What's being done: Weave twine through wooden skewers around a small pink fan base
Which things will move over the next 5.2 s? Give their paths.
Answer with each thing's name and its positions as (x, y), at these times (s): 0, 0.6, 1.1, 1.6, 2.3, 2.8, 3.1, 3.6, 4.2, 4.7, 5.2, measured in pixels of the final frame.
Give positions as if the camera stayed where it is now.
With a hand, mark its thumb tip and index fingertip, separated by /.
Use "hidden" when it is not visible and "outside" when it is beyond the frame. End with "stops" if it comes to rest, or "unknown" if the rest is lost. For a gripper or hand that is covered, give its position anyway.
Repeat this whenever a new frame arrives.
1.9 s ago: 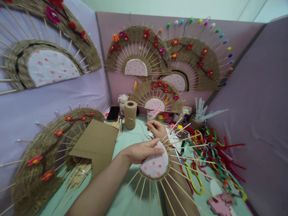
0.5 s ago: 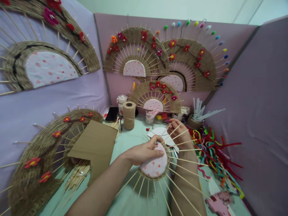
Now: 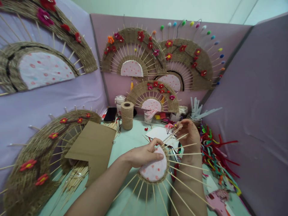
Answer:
small pink fan base with skewers: (154, 165) (149, 157) (139, 146) (138, 140) (138, 141) (139, 139) (135, 136) (133, 140) (125, 138) (128, 132) (126, 133)
loose strand of twine: (173, 129) (168, 126) (153, 130) (152, 137) (147, 125) (150, 125) (154, 125) (164, 124) (161, 123) (143, 132) (147, 132)
left hand: (166, 156)/(163, 148) (157, 147)/(157, 139) (145, 135)/(143, 127) (143, 130)/(140, 122) (143, 130)/(139, 122) (144, 130)/(142, 120) (140, 128)/(139, 119) (139, 134)/(141, 125) (132, 131)/(134, 122) (129, 121)/(126, 113) (128, 122)/(124, 115)
right hand: (190, 122)/(183, 122) (184, 118)/(175, 119) (155, 129)/(152, 130) (144, 139)/(144, 139) (146, 125)/(146, 124) (149, 126)/(149, 125) (153, 125)/(153, 124) (166, 122)/(166, 123) (163, 122)/(162, 122) (141, 135)/(143, 139) (147, 133)/(148, 134)

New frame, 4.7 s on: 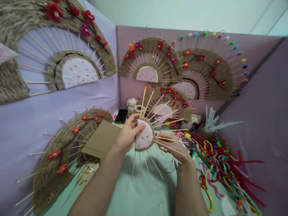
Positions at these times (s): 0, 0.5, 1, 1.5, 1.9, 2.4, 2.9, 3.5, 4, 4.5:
small pink fan base with skewers: (144, 134) (142, 135) (137, 138) (139, 134) (143, 134) (143, 137) (141, 137) (135, 138) (135, 135) (137, 131)
loose strand of twine: (157, 137) (161, 137) (175, 129) (164, 130) (157, 136) (159, 136) (163, 137) (169, 129) (164, 132) (153, 137)
left hand: (146, 124)/(142, 116) (145, 125)/(141, 118) (145, 131)/(144, 124) (142, 123)/(137, 116) (142, 120)/(137, 115) (146, 124)/(144, 124) (146, 126)/(142, 124) (142, 129)/(141, 126) (139, 122)/(137, 120) (138, 118)/(136, 115)
right hand: (156, 139)/(157, 144) (161, 138)/(161, 140) (181, 128)/(180, 126) (164, 130)/(163, 129) (155, 137)/(154, 139) (159, 137)/(158, 138) (163, 137)/(162, 136) (171, 130)/(171, 127) (165, 131)/(164, 130) (153, 139)/(152, 139)

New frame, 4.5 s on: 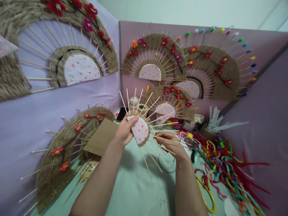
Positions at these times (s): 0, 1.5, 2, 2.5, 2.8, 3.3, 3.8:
small pink fan base with skewers: (140, 130) (136, 176) stops
spool of jute twine: (143, 110) (140, 119) (143, 115) (153, 133) (138, 134) (130, 128) (136, 133)
loose strand of twine: (156, 136) (148, 149) (148, 149) (148, 149) (161, 147) (187, 148) (154, 147)
left hand: (141, 117)/(138, 114) (128, 169)/(128, 163) (128, 152)/(123, 144) (134, 133)/(135, 131) (126, 134)/(124, 129) (118, 133)/(114, 127) (122, 139)/(117, 129)
right hand: (155, 138)/(155, 139) (146, 114)/(148, 108) (148, 116)/(151, 111) (169, 136)/(174, 127) (165, 142)/(163, 144) (192, 149)/(196, 150) (158, 142)/(154, 146)

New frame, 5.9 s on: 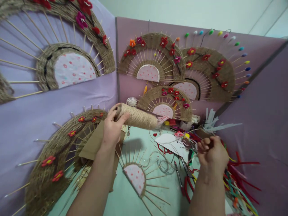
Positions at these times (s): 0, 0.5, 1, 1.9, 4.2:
spool of jute twine: (136, 117) (141, 116) (143, 124) (131, 106) (197, 125)
loose strand of twine: (194, 138) (186, 140) (174, 131) (207, 141) (170, 165)
left hand: (128, 113)/(125, 111) (118, 109)/(120, 108) (130, 116)/(127, 110) (105, 107)/(111, 109) (150, 129)/(149, 123)
right hand: (210, 136)/(211, 140) (187, 134)/(187, 133) (176, 131)/(171, 134) (220, 141)/(214, 143) (223, 137)/(219, 132)

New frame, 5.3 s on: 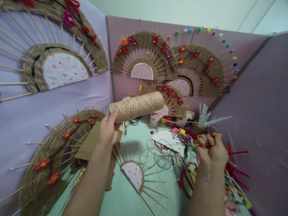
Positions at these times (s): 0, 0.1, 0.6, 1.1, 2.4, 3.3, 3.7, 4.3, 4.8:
small pink fan base with skewers: (133, 175) (133, 175) (133, 175) (133, 175) (133, 175) (133, 175) (133, 175) (140, 176) (128, 133)
spool of jute twine: (137, 107) (131, 119) (145, 115) (150, 119) hidden (148, 120) (148, 115) stops
loose strand of twine: (197, 142) (202, 142) (162, 157) (143, 139) (217, 149) (214, 139) (173, 165) (173, 165) (171, 138)
left hand: (120, 110)/(122, 109) (128, 118)/(126, 117) (119, 109)/(124, 109) (130, 114)/(133, 113) unknown
right hand: (218, 130)/(215, 137) (228, 136)/(225, 141) (184, 130)/(184, 125) (144, 148)/(141, 142) (268, 152)/(253, 153) (221, 133)/(212, 136) (174, 137)/(176, 129) (143, 163)/(139, 160) (173, 133)/(168, 136)

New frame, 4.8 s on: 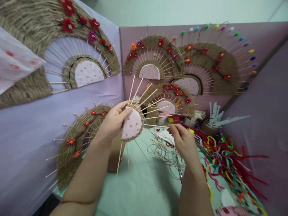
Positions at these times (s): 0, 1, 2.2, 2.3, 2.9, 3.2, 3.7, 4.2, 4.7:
small pink fan base with skewers: (132, 124) (152, 131) (149, 130) (147, 129) (142, 125) (141, 122) (144, 124) (149, 126) (150, 126)
loose strand of twine: (167, 128) (162, 126) (164, 128) (168, 127) (176, 125) (156, 132) (154, 126) (160, 125) (160, 125)
left hand: (133, 109)/(135, 102) (148, 115)/(147, 112) (153, 121)/(153, 117) (152, 121)/(152, 117) (146, 117)/(147, 114) (142, 113)/(143, 109) (144, 114)/(145, 110) (151, 118)/(151, 117) (149, 118)/(148, 117)
right hand: (172, 126)/(168, 129) (162, 126)/(162, 126) (166, 131)/(164, 132) (171, 130)/(169, 130) (180, 127)/(179, 126) (160, 133)/(159, 135) (157, 129)/(156, 122) (160, 126)/(159, 123) (160, 127)/(159, 124)

